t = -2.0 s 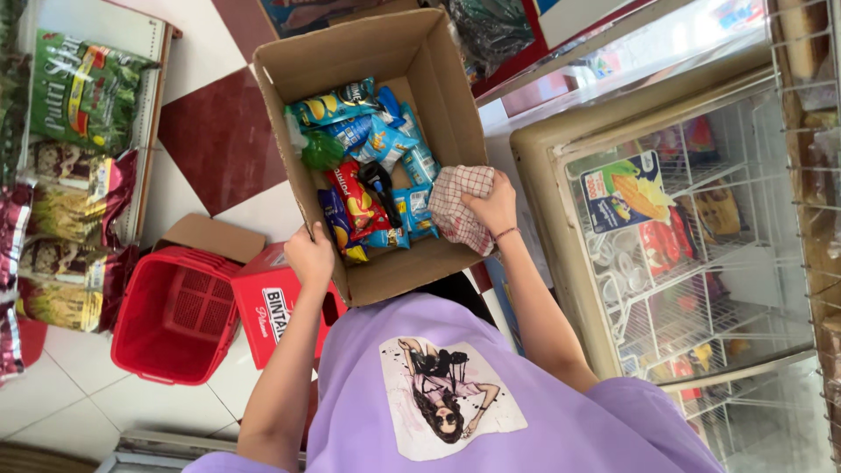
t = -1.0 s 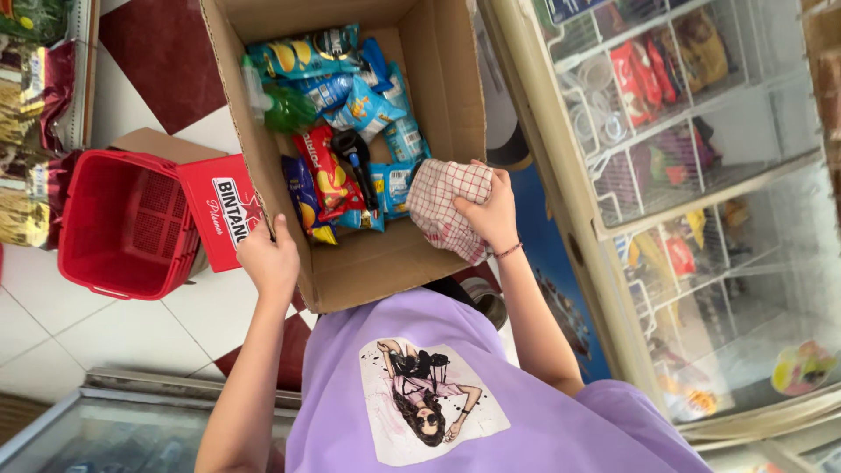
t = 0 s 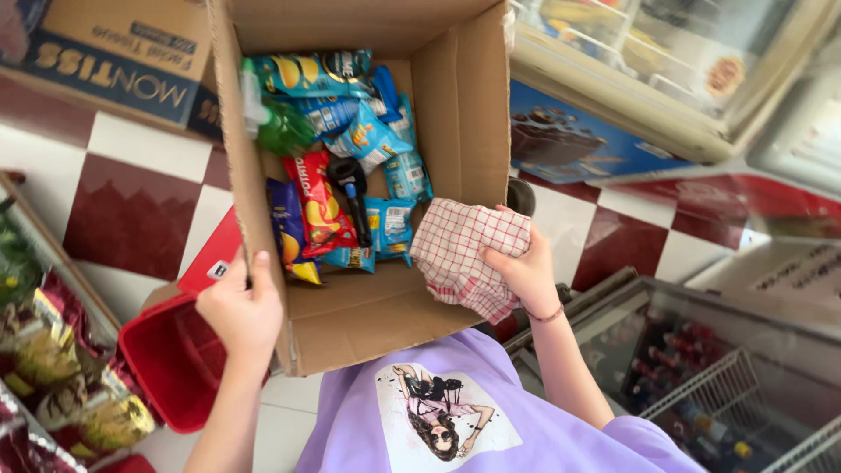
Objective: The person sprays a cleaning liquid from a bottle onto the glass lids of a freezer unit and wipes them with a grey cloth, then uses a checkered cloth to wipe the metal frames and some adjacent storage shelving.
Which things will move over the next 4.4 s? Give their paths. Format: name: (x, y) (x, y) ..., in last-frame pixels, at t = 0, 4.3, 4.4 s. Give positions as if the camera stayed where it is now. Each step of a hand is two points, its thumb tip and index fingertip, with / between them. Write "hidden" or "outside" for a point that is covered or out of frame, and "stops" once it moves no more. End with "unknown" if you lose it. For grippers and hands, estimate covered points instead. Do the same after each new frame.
cardboard box of snacks: (361, 181) (637, 52) (637, 52)
red and white checkered cloth: (467, 256) (744, 116) (737, 125)
right hand: (485, 249)/(494, 210) (748, 154)/(795, 112) (744, 164)/(785, 123)

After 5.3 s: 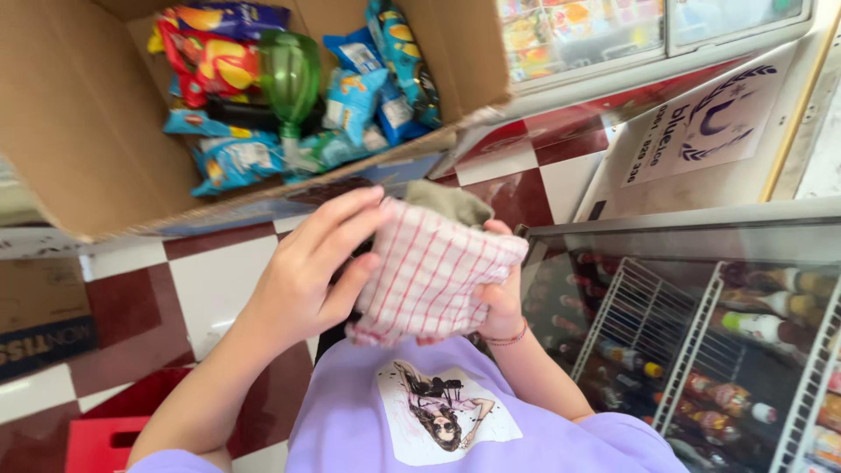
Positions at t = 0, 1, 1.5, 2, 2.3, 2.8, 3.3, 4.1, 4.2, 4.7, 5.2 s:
red and white checkered cloth: (431, 276) (592, 152) (677, 73) (793, 55) outside outside (831, 169) (797, 128) stops
grey cloth: (447, 204) (573, 76) outside outside outside outside (837, 135) stops
left hand: (377, 256)/(386, 211) (573, 102)/(579, 107) outside outside outside outside outside outside outside outside (611, 42)/(628, 20)
right hand: (471, 290)/(482, 222) (660, 138)/(670, 117) (742, 64)/(738, 52) (833, 21)/(820, 12) outside outside (840, 145)/outside outside outside outside outside

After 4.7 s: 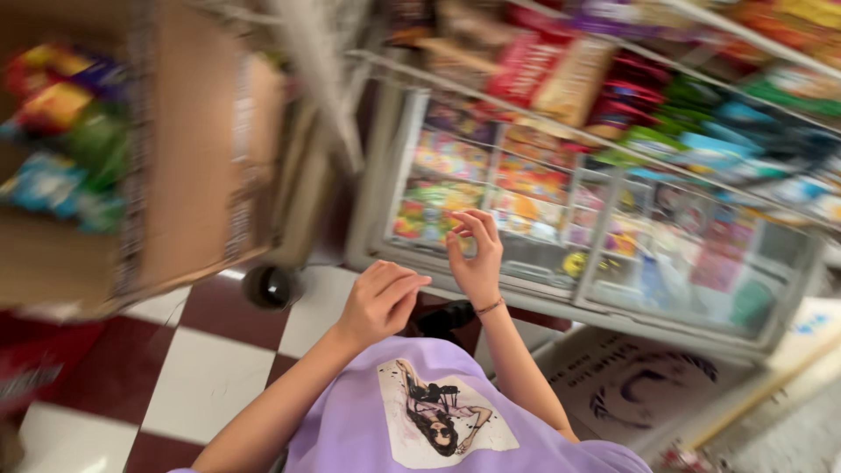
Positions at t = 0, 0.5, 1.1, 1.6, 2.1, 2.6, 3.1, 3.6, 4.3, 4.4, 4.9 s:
green spray bottle: (95, 142) (95, 142) (95, 142) (85, 130) outside outside (223, 136) outside outside outside outside
left hand: (414, 286)/(425, 276) (160, 329)/(149, 326) outside (112, 171)/(80, 119) (3, 147)/outside outside (272, 170)/outside unknown
right hand: (452, 232)/(455, 214) (300, 219)/(289, 203) (180, 138)/(169, 118) (6, 91)/outside outside outside (271, 226)/(309, 72) outside outside outside outside

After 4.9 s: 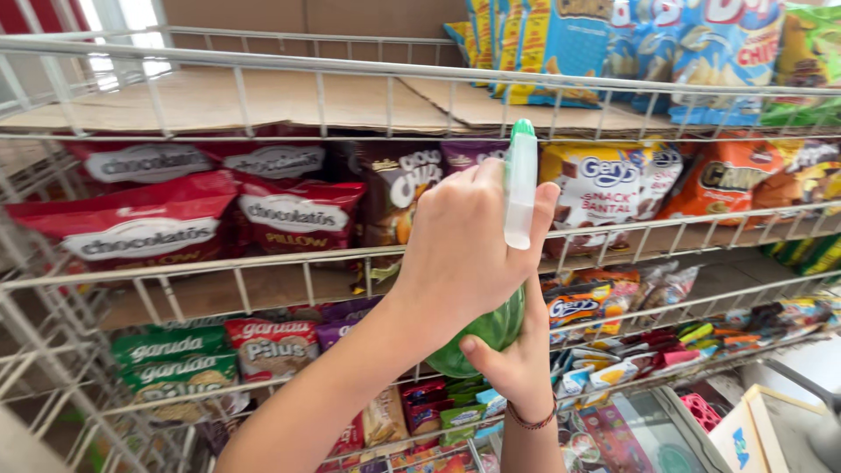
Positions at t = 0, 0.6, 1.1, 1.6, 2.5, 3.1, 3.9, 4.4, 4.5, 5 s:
green spray bottle: (484, 326) (526, 308) (495, 309) (422, 334) outside outside outside outside stops
left hand: (561, 190)/(510, 194) (611, 181)/(558, 194) (559, 168)/(517, 186) (438, 193)/(417, 204) outside/(565, 463) outside outside outside outside outside
right hand: (465, 335)/(503, 243) (511, 314)/(547, 233) (472, 321)/(502, 239) (394, 377)/(414, 256) outside outside outside outside outside outside

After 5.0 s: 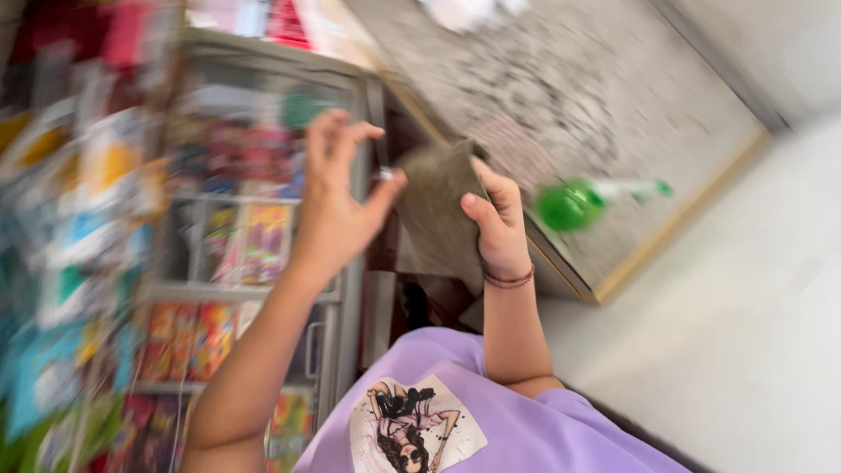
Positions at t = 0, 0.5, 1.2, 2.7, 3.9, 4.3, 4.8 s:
grey cloth: (440, 210) outside hidden hidden hidden hidden hidden
left hand: (395, 178)/(373, 141) outside/(205, 442) unknown
right hand: (465, 202)/(457, 165) outside unknown

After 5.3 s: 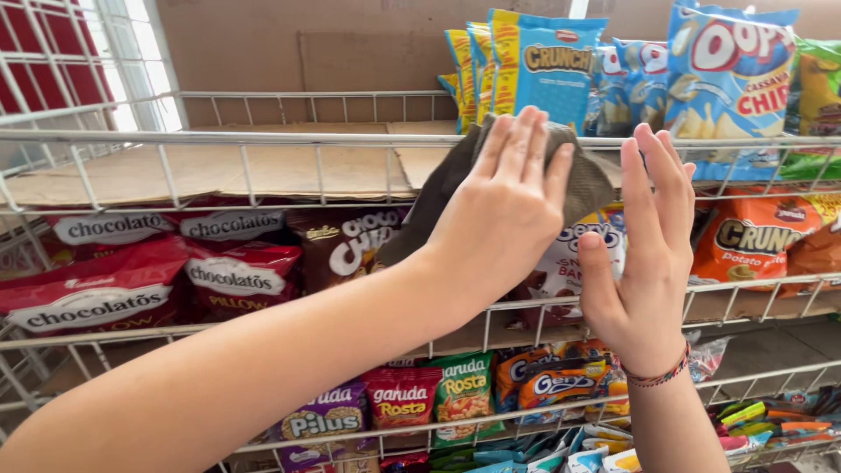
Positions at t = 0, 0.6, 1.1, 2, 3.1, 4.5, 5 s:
grey cloth: (506, 181) (424, 161) (216, 184) outside outside hidden hidden
left hand: (533, 201)/(556, 136) (406, 190)/(433, 160) (198, 186)/(241, 163) outside outside outside outside
right hand: (584, 222)/(630, 140) (564, 240)/(591, 169) (500, 255)/(512, 180) (336, 308)/(326, 224) outside outside outside

